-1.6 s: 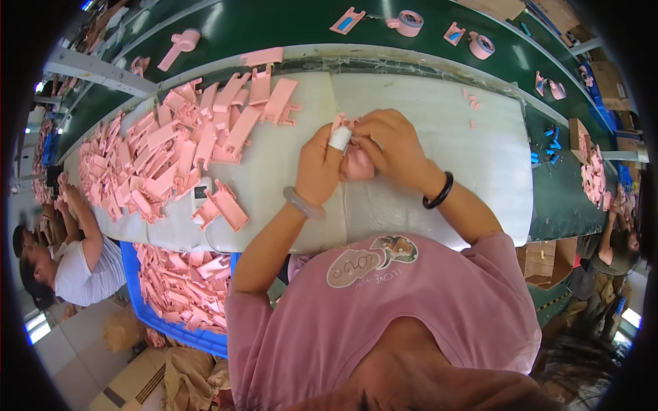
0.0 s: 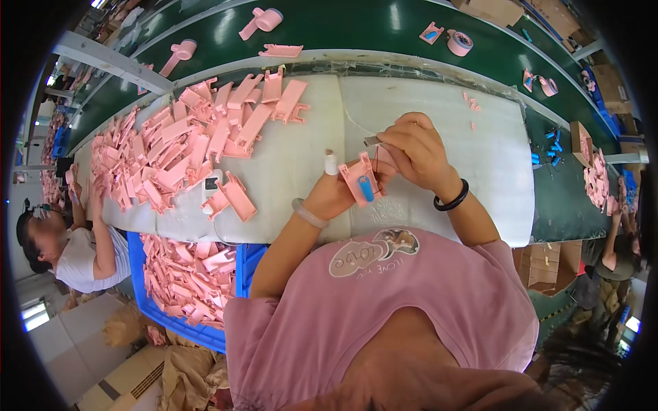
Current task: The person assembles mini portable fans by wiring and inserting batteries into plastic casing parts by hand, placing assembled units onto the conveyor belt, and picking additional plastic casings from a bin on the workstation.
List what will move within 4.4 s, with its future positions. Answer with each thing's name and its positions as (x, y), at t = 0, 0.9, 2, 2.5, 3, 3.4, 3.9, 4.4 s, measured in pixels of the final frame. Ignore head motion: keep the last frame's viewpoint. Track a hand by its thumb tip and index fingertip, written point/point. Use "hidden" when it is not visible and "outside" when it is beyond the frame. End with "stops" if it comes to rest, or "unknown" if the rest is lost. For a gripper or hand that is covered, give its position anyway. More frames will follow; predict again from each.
pink mini fan assembly with blue battery: (368, 175) (359, 171) (366, 170) (367, 169) (371, 173) (364, 160) (322, 38) (281, 20)
pink mini fan assembly with blue battery: (448, 39) (448, 39) (448, 39) (448, 39) (448, 39) (448, 39) (448, 39) (418, 1)
left hand: (343, 155)/(388, 166) (356, 180)/(361, 155) (366, 176)/(371, 156) (367, 175)/(371, 157) (369, 176)/(377, 162) (360, 151)/(368, 142) (317, 18)/(310, 15) (344, 95)/(351, 79)
right hand: (387, 146)/(383, 135) (372, 171)/(373, 165) (376, 172)/(377, 167) (378, 172)/(375, 166) (375, 175)/(377, 171) (374, 157)/(371, 148) (377, 26)/(374, 18) (379, 32)/(378, 27)

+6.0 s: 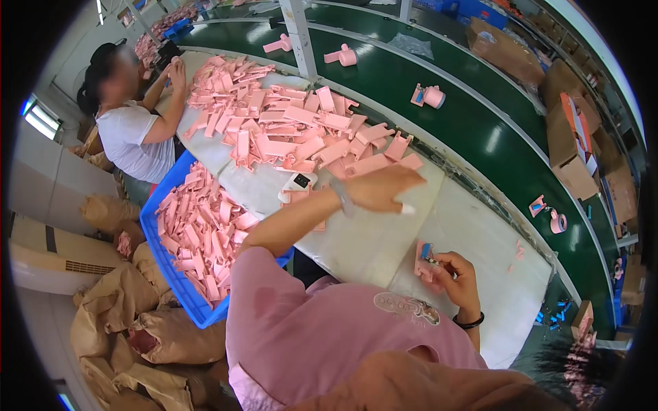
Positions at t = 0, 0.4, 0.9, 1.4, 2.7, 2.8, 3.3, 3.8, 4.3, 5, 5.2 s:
pink mini fan assembly with blue battery: (430, 267) (435, 283) (448, 260) (471, 265) (470, 266) (468, 265) (467, 264) (468, 265) (464, 266) (467, 259) (471, 237)
left hand: (401, 212)/(424, 183) (423, 288)/(445, 259) (441, 257)/(445, 242) (436, 251)/(448, 248) (440, 271)/(454, 253) (438, 272)/(450, 254) (439, 265)/(448, 256) (444, 268)/(451, 258) (441, 272)/(447, 263) (444, 255)/(449, 253) (450, 215)/(453, 215)
right hand: (437, 269)/(435, 261) (450, 268)/(449, 263) (460, 261)/(464, 257) (451, 265)/(459, 260) (444, 270)/(452, 266) (443, 270)/(451, 266) (441, 271)/(449, 266) (442, 273)/(450, 268) (442, 272)/(447, 272) (443, 265)/(450, 262) (462, 240)/(466, 233)

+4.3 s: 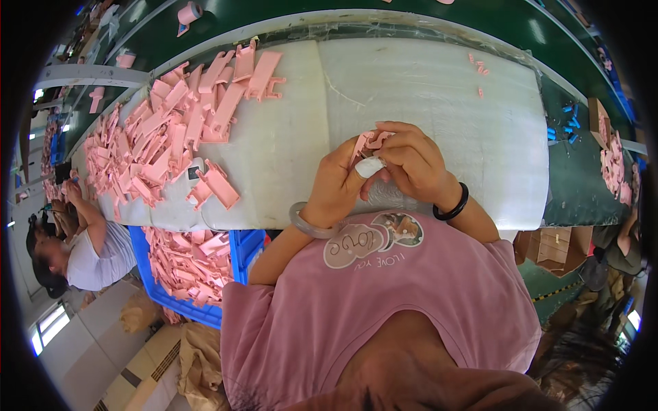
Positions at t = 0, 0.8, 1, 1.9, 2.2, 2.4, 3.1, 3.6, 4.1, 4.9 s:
pink mini fan assembly with blue battery: (373, 154) (371, 141) (354, 108) outside stops
pink mini fan assembly with blue battery: (472, 2) (472, 2) (472, 2) outside (413, 125) (452, 176) (418, 183) (396, 139) stops
left hand: (379, 157)/(383, 138) (368, 135)/(379, 124) (342, 83)/(353, 77) (326, 53)/(321, 28) (366, 96)/(350, 55) (374, 138)/(372, 120) (362, 154)/(362, 147) (351, 114)/(359, 100) (358, 118)/(362, 104) (381, 142)/(391, 113)
right hand: (382, 154)/(383, 154) (379, 145)/(380, 139) (385, 99)/(384, 88) outside (369, 71)/(351, 72) (392, 134)/(375, 124) (382, 157)/(384, 142) (384, 125)/(382, 116) (392, 132)/(393, 119) (406, 136)/(407, 130)

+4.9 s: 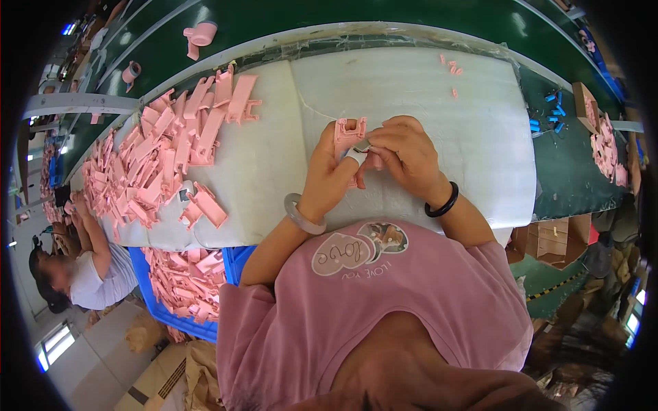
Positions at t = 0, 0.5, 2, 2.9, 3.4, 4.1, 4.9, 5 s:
pink mini fan assembly with blue battery: (357, 150) (360, 148) (365, 154) (357, 144) (265, 37) stops
left hand: (353, 154)/(362, 125) (357, 159)/(365, 127) (371, 154)/(372, 129) (348, 118)/(362, 113) (95, 311)/(94, 321) (155, 398)/(141, 397) outside/(147, 381) (173, 407)/(131, 364)
right hand: (378, 146)/(376, 140) (378, 151)/(374, 141) (376, 156)/(374, 147) (377, 143)/(376, 129) (382, 125)/(380, 116) (377, 124)/(375, 119) stops

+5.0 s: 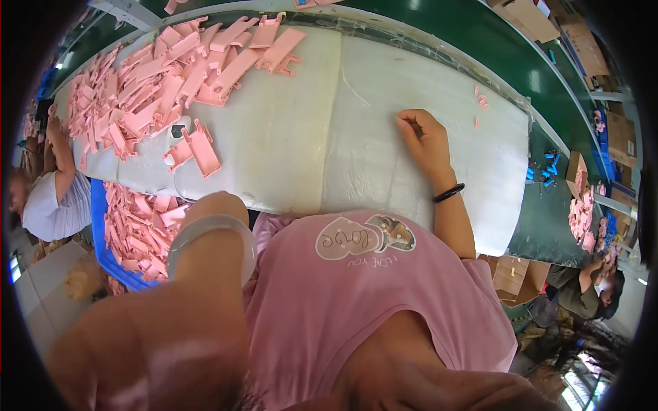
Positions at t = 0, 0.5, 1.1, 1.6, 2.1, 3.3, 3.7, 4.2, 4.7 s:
left hand: outside/(96, 356) (192, 144)/(255, 102) (196, 164)/(248, 123) (191, 177)/(242, 157) (204, 168)/(226, 202) (235, 152)/(246, 182) (233, 152)/(248, 176) stops
right hand: (401, 122)/(401, 117) (402, 123)/(402, 119) (404, 117)/(403, 114) (568, 325)/(547, 313) (587, 281)/(575, 282) (328, 98)/(321, 156) (400, 186)/(374, 215) (412, 223)/(384, 218) (404, 220)/(381, 215)

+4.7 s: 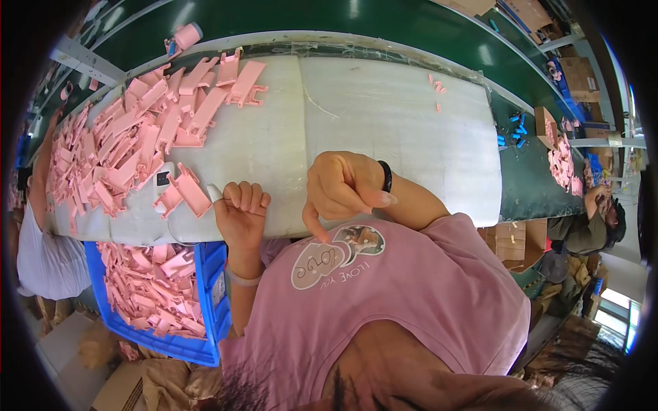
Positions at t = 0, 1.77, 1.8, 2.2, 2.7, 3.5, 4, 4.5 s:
left hand: (221, 185)/(234, 206) (186, 254)/(171, 241) (187, 255)/(170, 241) (177, 288)/(164, 288) (165, 307)/(153, 307) (171, 271)/(158, 266) (165, 303)/(157, 302) (173, 234)/(170, 234)
right hand: (393, 204)/(371, 207) (297, 151)/(303, 156) (296, 150)/(302, 156) (298, 143)/(301, 149) (299, 141)/(300, 148) stops

